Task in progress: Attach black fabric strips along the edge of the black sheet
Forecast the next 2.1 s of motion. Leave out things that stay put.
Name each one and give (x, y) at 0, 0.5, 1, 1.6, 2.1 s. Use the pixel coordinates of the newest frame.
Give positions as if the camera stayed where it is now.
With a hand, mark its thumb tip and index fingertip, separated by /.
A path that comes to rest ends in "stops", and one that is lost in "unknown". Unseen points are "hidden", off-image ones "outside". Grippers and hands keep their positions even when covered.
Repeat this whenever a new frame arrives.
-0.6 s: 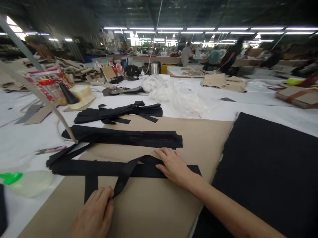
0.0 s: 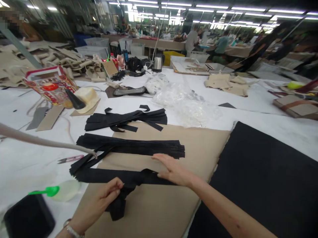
black fabric strip: (127, 190) (120, 188) (136, 174) (137, 175) (139, 171)
left hand: (122, 187)/(119, 192) (114, 190)/(119, 188) (108, 178)/(102, 181) (98, 170)/(96, 172) (106, 168)/(109, 160)
right hand: (160, 176)/(153, 158) (147, 177)/(140, 173) (171, 180)/(173, 169) (182, 177)/(179, 171) (179, 178)/(178, 167)

